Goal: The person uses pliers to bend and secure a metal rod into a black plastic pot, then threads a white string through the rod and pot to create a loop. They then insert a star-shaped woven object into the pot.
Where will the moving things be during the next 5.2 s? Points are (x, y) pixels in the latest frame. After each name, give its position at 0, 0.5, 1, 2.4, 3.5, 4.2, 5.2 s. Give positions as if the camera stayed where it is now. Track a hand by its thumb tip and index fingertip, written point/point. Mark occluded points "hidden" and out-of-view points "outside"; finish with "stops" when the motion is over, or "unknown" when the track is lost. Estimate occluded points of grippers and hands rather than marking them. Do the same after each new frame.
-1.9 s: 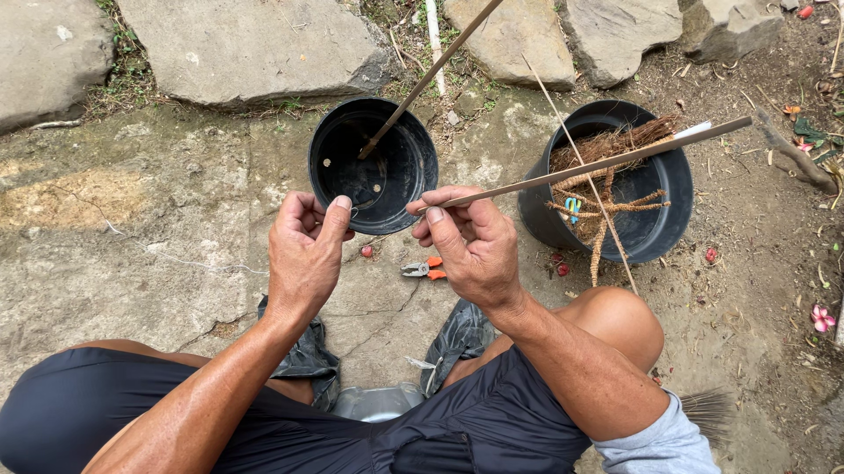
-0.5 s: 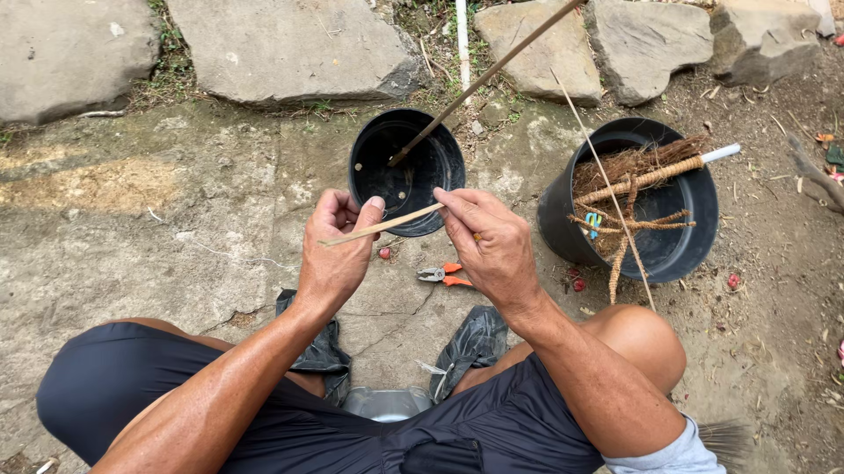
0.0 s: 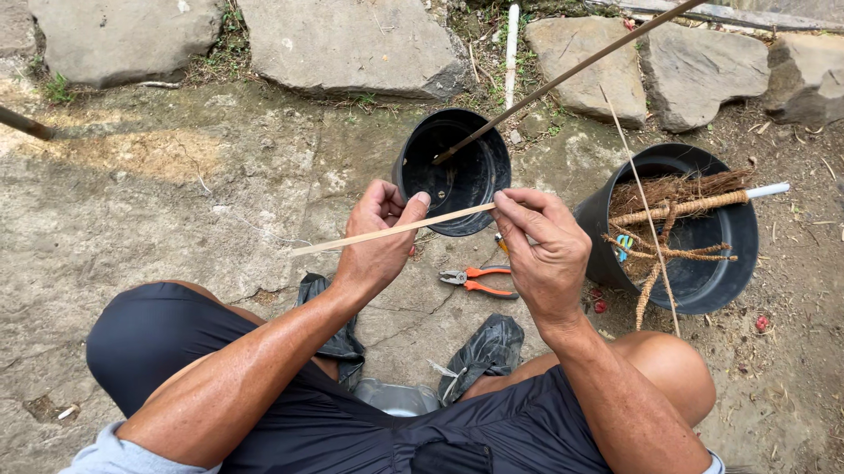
small black plastic pot: (452, 171) (453, 173) (450, 174) (462, 215) (454, 177) (462, 177) (465, 196)
thin brown rod: (567, 79) (537, 90) (504, 107) (513, 186) (502, 141) (518, 141) (529, 158)
flat bamboo strip: (393, 230) (546, 108) (516, 139) (586, 221) (495, 226) (502, 225) (514, 223)
white string: (251, 226) (252, 231) (254, 235) (275, 239) (235, 270) (240, 262) (232, 254)
left hand: (423, 195)/(409, 208) (423, 197)/(409, 210) (419, 199)/(406, 210) (436, 229)/(417, 235) (427, 210)/(410, 210) (434, 213)/(416, 217) (436, 221)/(418, 225)
right hand: (495, 213)/(497, 194) (531, 198)/(534, 184) (602, 190)/(601, 188) (606, 214)/(584, 202) (458, 262)/(467, 244) (457, 246)/(474, 231) (471, 225)/(478, 216)

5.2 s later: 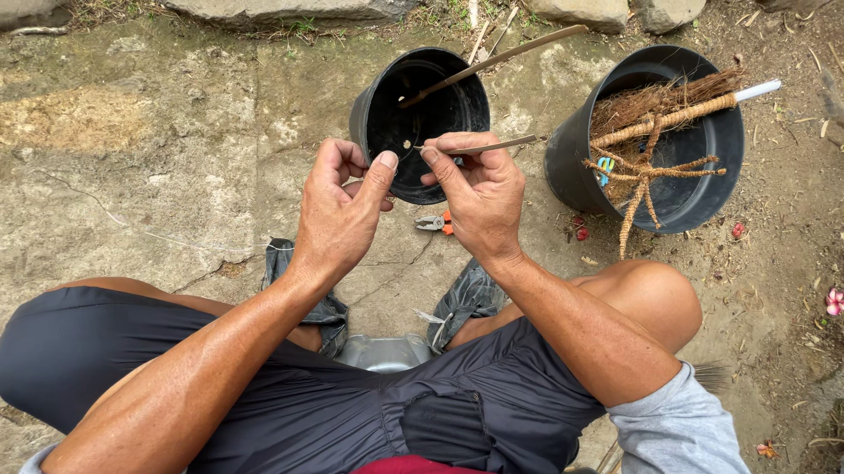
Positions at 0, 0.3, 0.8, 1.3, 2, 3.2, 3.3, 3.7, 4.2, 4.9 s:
thin brown rod: (491, 62) (491, 60) (489, 61) (464, 54) (465, 53) (449, 90) (446, 91) (459, 84) (488, 99) (459, 94)
flat bamboo strip: (480, 147) (484, 143) (481, 143) (396, 213) (481, 85) (465, 135) (453, 140) (445, 143) (457, 135) (447, 134)
white string: (139, 229) (147, 218) (160, 218) (185, 227) (181, 228) (177, 235) (179, 237) (178, 233) hidden hidden
left hand: (388, 157)/(370, 164) (388, 156)/(369, 165) (386, 158)/(368, 167) (377, 149)/(363, 163) (377, 147)/(363, 163) (379, 162)/(363, 169) (378, 163)/(363, 168) (382, 160)/(371, 161) (404, 170)/(387, 171) (398, 171)/(387, 175)
right hand: (431, 156)/(438, 145) (434, 154)/(441, 143) (432, 155)/(436, 144) (412, 191)/(397, 168) (448, 142)/(452, 114) (475, 133)/(462, 128) (460, 145)/(446, 138) (432, 170)/(440, 163) (433, 152)/(440, 149) (434, 162)/(431, 137)

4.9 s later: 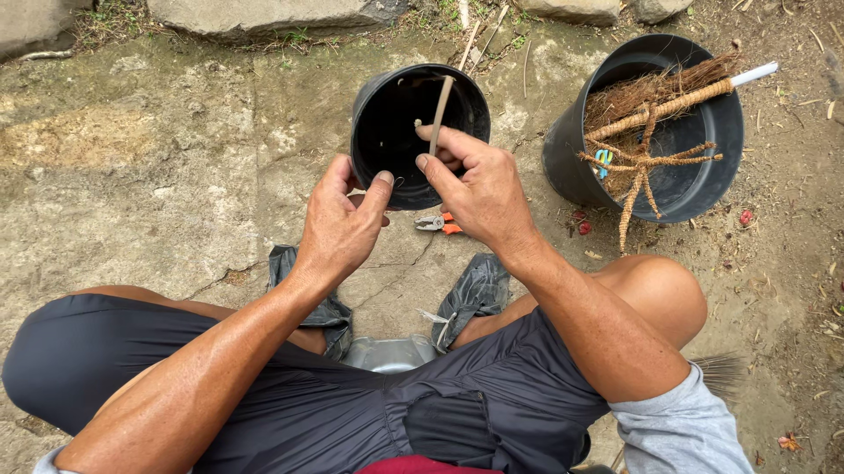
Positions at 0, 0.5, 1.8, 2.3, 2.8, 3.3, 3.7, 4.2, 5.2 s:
small black plastic pot: (419, 134) (404, 133) (447, 153) (446, 167) (435, 164) (432, 157) (449, 150) (456, 152) (464, 137)
thin brown rod: (444, 95) (417, 95) (476, 127) (467, 161) (456, 144) (466, 134) (479, 126) (480, 131) (491, 126)
flat bamboo strip: (435, 134) (543, 44) hidden hidden hidden hidden hidden hidden hidden
white string: hidden (210, 221) (232, 195) (237, 181) (233, 183) (259, 175) (265, 164) (255, 175) (258, 167)
left hand: (389, 174)/(379, 178) (367, 155)/(359, 174) (402, 175)/(384, 184) (401, 177)/(387, 183) (387, 167)/(376, 174) (375, 160)/(376, 157) (389, 178)/(389, 144) (409, 188)/(393, 142) (403, 183)/(402, 180)
right hand: (423, 163)/(419, 138) (509, 106)/(510, 72) (410, 211)/(409, 196) (404, 212)/(408, 206) (489, 127)/(494, 107) (478, 146)/(480, 113) (503, 127)/(494, 109) (509, 128)/(500, 100) (519, 127)/(513, 103)

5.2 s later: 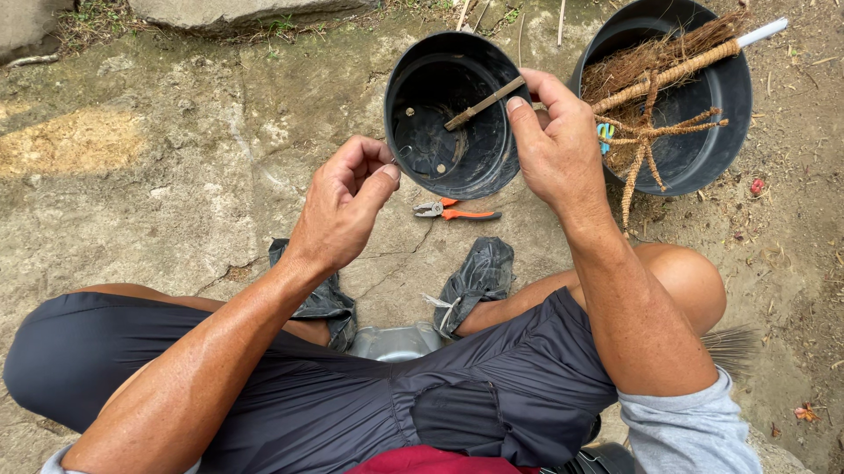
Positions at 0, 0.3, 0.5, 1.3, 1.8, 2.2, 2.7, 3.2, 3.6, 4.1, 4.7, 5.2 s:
small black plastic pot: (458, 116) (442, 130) (433, 139) (452, 188) (447, 176) (450, 182) (450, 174) (453, 173) (451, 167) (430, 150) (418, 166) (430, 152)
thin brown rod: (485, 103) (475, 112) (481, 131) (501, 195) (496, 178) (503, 205) (501, 181) (499, 165) (502, 159) (473, 143) (454, 148) (467, 124)
white string: (245, 158) (245, 167) (244, 173) (243, 195) (232, 199) (224, 184) (394, 178) (396, 184) (402, 182) (383, 166) (388, 165) (391, 163)
left hand: (396, 168)/(395, 165) (398, 175)/(381, 168) (397, 177)/(381, 169) (395, 193)/(382, 175) (390, 188)/(377, 166) (394, 198)/(382, 179) (386, 180)/(377, 165) (391, 183)/(382, 172) (392, 177)/(381, 173) (384, 170)/(371, 170) (384, 175)/(376, 180) (381, 168)/(386, 169)
right hand: (514, 102)/(507, 78) (497, 104)/(507, 59) (451, 137)/(456, 106) (400, 188)/(402, 191) (398, 183)/(398, 175) (400, 193)/(400, 186) (402, 170)/(400, 182) (406, 192)/(406, 182) (405, 183)/(415, 179) (396, 200)/(391, 157) (400, 192)/(401, 163) (407, 166)/(413, 136)

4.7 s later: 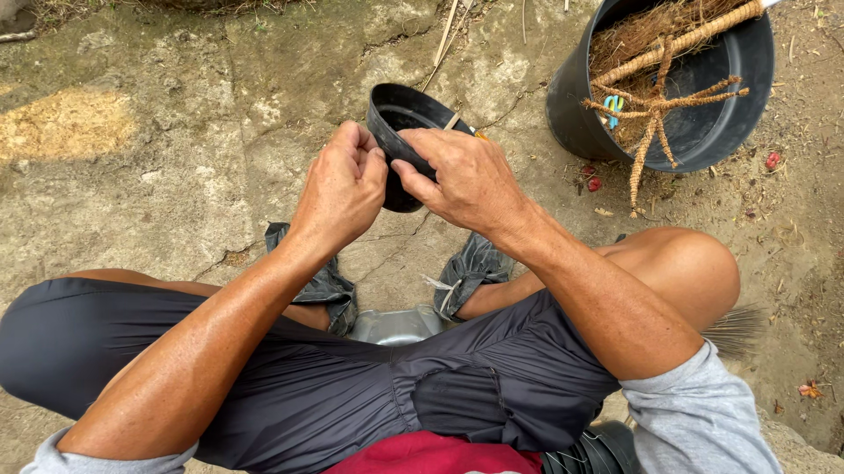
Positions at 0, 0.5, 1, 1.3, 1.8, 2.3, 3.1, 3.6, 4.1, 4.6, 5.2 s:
small black plastic pot: (415, 142) (428, 127) (473, 60) (442, 68) (421, 88) (395, 92) (276, 26) (338, 35) (359, 39) (404, 48) (434, 79)
thin brown rod: (452, 122) (466, 96) (468, 63) (468, 43) (423, 65) (398, 67) outside (341, 7) (366, 9) (416, 6) (450, 43)
white string: (384, 141) (388, 140) (391, 120) (356, 222) (404, 151) (377, 166) hidden hidden hidden hidden hidden
left hand: (380, 152)/(373, 157) (377, 145)/(383, 146) (359, 135)/(363, 136) (345, 109)/(353, 129) (374, 116)/(371, 149) (366, 133)/(373, 163) (280, 93)/(300, 93) (322, 92)/(339, 96) (337, 95)/(350, 104) (371, 99)/(378, 113) (399, 112)/(396, 131)
right hand: (397, 170)/(397, 139) (404, 142)/(409, 110) (482, 76)/(484, 73) (459, 112)/(465, 95) (422, 161)/(415, 144) (392, 189)/(383, 160) (505, 89)/(493, 97) (499, 134)/(494, 141) (529, 146)/(524, 154) (565, 126)/(561, 141) (642, 117)/(651, 95)

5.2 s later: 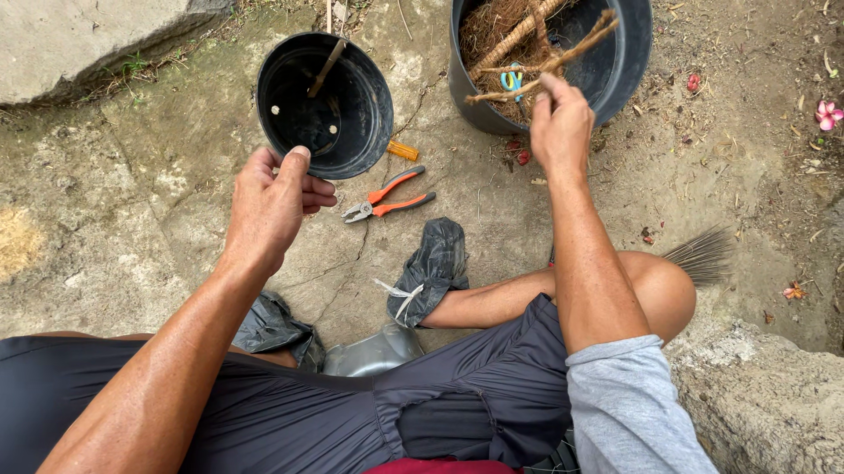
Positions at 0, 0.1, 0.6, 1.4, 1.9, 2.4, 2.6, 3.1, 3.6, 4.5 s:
small black plastic pot: (324, 105) (327, 106) (326, 103) (315, 151) (314, 182) (266, 189) (250, 190) (232, 208) stops
star-shaped woven fiber object: (551, 63) (565, 48) outside (342, 144) (313, 171) (241, 198) (216, 200) (196, 216) (181, 238) (197, 199)
left hand: (298, 146)/(306, 164) (301, 147)/(307, 164) (303, 136)/(308, 156) (279, 176)/(295, 193) (267, 202)/(283, 217) (238, 207)/(262, 237) (220, 204)/(244, 231) (221, 227)/(172, 216) (235, 222)/(195, 197) (220, 205)/(213, 200)
right hand: (540, 83)/(542, 60) (562, 62)/(567, 40) (714, 38)/(734, 4) (405, 149)/(383, 120) (346, 177)/(317, 154) (280, 213)/(251, 198) (250, 207)/(219, 195) (224, 228)/(187, 216) (223, 252)/(189, 238) (249, 210)/(247, 193)

